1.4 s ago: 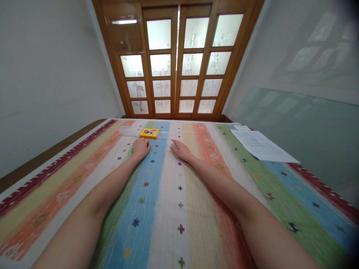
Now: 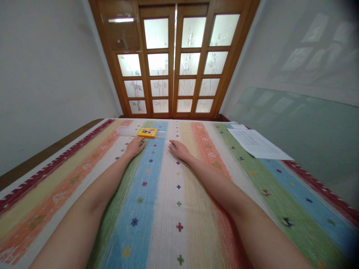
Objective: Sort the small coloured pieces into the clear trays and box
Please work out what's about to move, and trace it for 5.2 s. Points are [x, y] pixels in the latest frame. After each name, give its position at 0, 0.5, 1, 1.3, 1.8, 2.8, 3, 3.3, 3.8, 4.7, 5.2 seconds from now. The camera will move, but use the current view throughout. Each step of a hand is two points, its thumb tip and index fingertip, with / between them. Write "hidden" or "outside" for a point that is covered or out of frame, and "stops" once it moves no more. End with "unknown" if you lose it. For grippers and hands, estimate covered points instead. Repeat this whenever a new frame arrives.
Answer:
left hand: [144, 144]/[145, 142] [143, 144]/[142, 143] [146, 144]/[145, 141] [172, 153]/[172, 148] [175, 160]/[175, 149] [177, 164]/[176, 151] stops
right hand: [170, 147]/[169, 141] [170, 147]/[169, 144] [180, 156]/[178, 152] [181, 155]/[180, 151] [180, 160]/[180, 151] [178, 164]/[178, 152] [178, 164]/[179, 152] [179, 160]/[182, 150] [180, 159]/[182, 149] stops

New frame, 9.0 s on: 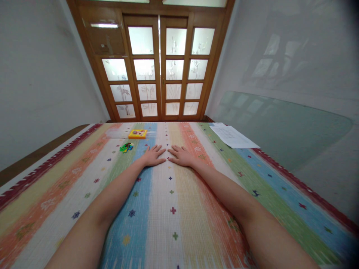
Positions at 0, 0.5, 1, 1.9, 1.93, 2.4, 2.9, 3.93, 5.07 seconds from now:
pile of small coloured pieces: [126, 148] [126, 148] [126, 148] [126, 148] [126, 148] [126, 147] [141, 149] [169, 154] [166, 155]

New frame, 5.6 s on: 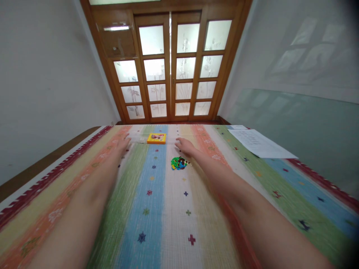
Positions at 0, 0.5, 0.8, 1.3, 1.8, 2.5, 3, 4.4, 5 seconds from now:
yellow hinged box: [156, 138] [185, 143] [190, 143] stops
small clear plastic box: [171, 140] [202, 144] [207, 145] stops
small clear plastic box: [152, 140] [172, 143] [175, 143] stops
right hand: [176, 144]/[177, 140] [207, 149]/[207, 145] [212, 149]/[213, 146] [212, 149]/[213, 145] [212, 149]/[213, 145] [212, 149]/[213, 146] [212, 149]/[213, 146] [211, 150]/[211, 145] [209, 151]/[211, 143]

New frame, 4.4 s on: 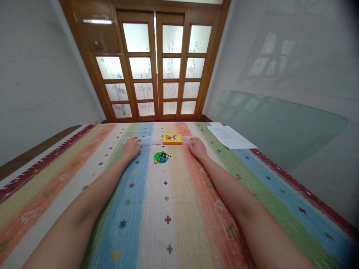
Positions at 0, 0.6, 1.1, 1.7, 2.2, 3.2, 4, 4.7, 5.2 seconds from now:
small clear plastic box: [186, 140] [188, 140] [180, 140] [170, 146] [175, 151] [171, 144] [191, 139] stops
left hand: [139, 144]/[142, 141] [160, 147]/[164, 147] [164, 147]/[166, 139] [169, 148]/[167, 138] [172, 156]/[175, 143] [169, 152]/[165, 134] [162, 150]/[164, 147] [165, 152]/[166, 148] [168, 154]/[169, 147]
right hand: [192, 144]/[192, 140] [190, 145]/[192, 138] [183, 143]/[185, 138] [173, 151]/[170, 146] [184, 139]/[182, 140] [172, 154]/[173, 153] [197, 145]/[194, 146] [174, 144]/[172, 137] [176, 143]/[172, 140]

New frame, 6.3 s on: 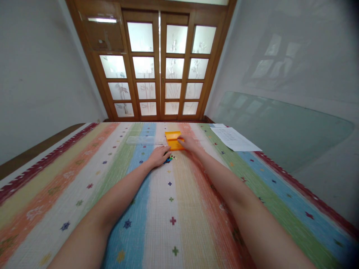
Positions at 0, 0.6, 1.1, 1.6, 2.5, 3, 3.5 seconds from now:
left hand: [171, 153]/[172, 150] [158, 145]/[160, 143] [158, 145]/[159, 144] [155, 145]/[157, 143] [164, 144]/[160, 136] [160, 149]/[164, 138] [156, 142]/[155, 133]

